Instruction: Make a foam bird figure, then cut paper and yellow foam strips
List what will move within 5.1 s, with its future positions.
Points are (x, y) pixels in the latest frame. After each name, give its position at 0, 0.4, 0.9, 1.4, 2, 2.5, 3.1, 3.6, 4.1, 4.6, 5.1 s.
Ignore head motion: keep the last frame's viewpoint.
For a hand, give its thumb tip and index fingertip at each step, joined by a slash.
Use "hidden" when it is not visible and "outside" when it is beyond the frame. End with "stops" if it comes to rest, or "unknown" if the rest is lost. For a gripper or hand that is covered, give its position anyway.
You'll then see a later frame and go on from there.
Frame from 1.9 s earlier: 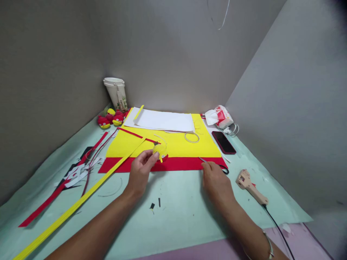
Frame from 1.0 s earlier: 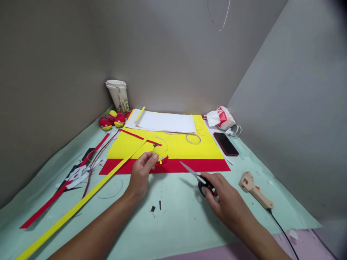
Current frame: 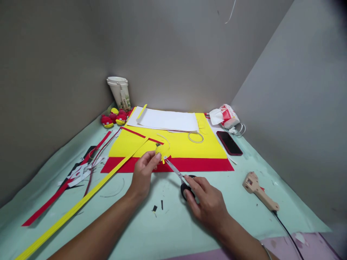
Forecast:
black-handled scissors: (184, 181) (184, 181) (185, 180) (186, 181) (184, 181) (185, 181) (185, 181) (186, 181) (186, 186) (183, 189) (183, 188)
right hand: (189, 191)/(185, 177) (189, 190)/(185, 177) (190, 190)/(185, 177) (191, 190)/(186, 178) (190, 192)/(186, 177) (190, 191)/(186, 177) (191, 190)/(187, 178) (192, 191)/(187, 178) (189, 191)/(182, 181) (188, 198)/(178, 187) (189, 197)/(178, 187)

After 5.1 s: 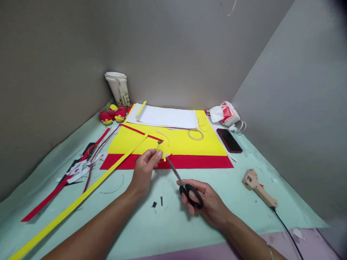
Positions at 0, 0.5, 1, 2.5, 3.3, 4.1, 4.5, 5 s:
right hand: (188, 194)/(177, 184) (189, 193)/(178, 182) (187, 196)/(181, 179) (189, 190)/(185, 175) stops

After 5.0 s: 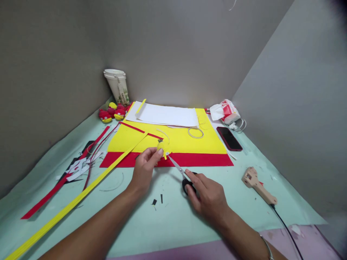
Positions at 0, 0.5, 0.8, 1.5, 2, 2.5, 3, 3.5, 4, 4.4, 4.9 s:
black-handled scissors: (185, 176) (185, 177) (189, 183) (187, 188) stops
yellow foam bird figure: (165, 147) (162, 146) (160, 146) (171, 156) (169, 155) (179, 149) (176, 147) (154, 131) (93, 117) (95, 125) (95, 125)
left hand: (162, 150)/(160, 155) (160, 148)/(158, 153) (159, 148)/(156, 147) (171, 161)/(168, 153) (167, 159)/(164, 151) (122, 125)/(113, 124) (128, 132)/(122, 131) (128, 144)/(119, 142) (146, 154)/(139, 147) (145, 156)/(143, 146) (146, 156)/(142, 145)
right hand: (190, 185)/(186, 172) (190, 188)/(188, 173) (197, 194)/(189, 188) (176, 159)/(173, 148) (174, 154)/(171, 149) (184, 148)/(182, 143) (181, 145)/(179, 141) (159, 130)/(159, 129) (93, 115)/(102, 119) (94, 125)/(99, 122) (97, 125)/(100, 121)

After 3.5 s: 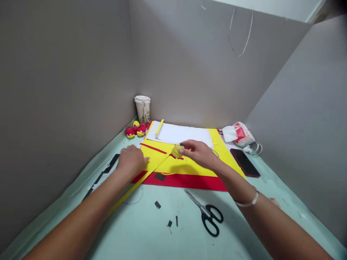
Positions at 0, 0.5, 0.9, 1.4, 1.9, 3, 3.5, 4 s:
yellow foam bird figure: (177, 152) (128, 135) (125, 140) stops
left hand: (149, 159)/(141, 156) (165, 171)/(157, 162) (163, 172)/(161, 162) (164, 172)/(160, 161) (165, 172)/(158, 162) (163, 171)/(159, 161) (159, 171)/(158, 161) (161, 169)/(158, 161)
right hand: (180, 150)/(179, 148) (126, 132)/(131, 136) (124, 140)/(127, 138) (126, 140)/(127, 136) (129, 138)/(131, 135) unknown

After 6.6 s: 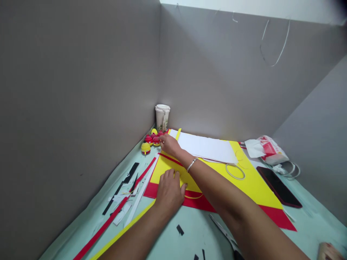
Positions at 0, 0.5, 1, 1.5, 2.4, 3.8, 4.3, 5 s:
red foam bird figure: (157, 141) (157, 140) (164, 141) (180, 156) (179, 159) (177, 161) (178, 163) (159, 140)
left hand: (184, 183)/(180, 177) (182, 182)/(180, 176) (174, 167)/(175, 167) (175, 164)/(176, 172) (178, 166)/(176, 171) (182, 168)/(174, 164) (182, 169)/(174, 163) (181, 176)/(178, 171)
right hand: (157, 143)/(158, 139) (156, 138)/(158, 134) (164, 139)/(164, 135) (181, 157)/(180, 150) (181, 159)/(180, 153) (179, 165)/(178, 157) (181, 155)/(179, 157) (158, 135)/(159, 133)

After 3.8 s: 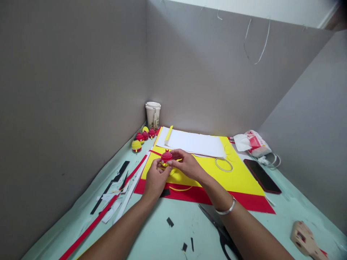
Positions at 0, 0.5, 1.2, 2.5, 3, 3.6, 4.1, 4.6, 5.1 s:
red foam bird figure: (166, 158) (167, 160) (150, 138) stops
thin curved yellow foam strip: (185, 189) (185, 189) (185, 189) (185, 189) (185, 189) (185, 189) (185, 189) (185, 189) (196, 162)
left hand: (172, 165)/(164, 161) (172, 166)/(164, 160) (171, 172)/(168, 168) (170, 173)/(169, 168) (170, 175)/(170, 171) (171, 176)/(171, 171) (170, 174)/(169, 169) (174, 174)/(172, 169) (184, 180)/(183, 182)
right hand: (168, 162)/(168, 154) (170, 152)/(169, 154) (149, 134)/(150, 131) (147, 135)/(148, 132) (139, 132)/(140, 127) (138, 134)/(139, 130) (150, 133)/(149, 133) (208, 191)/(204, 189) (212, 220)/(204, 216)

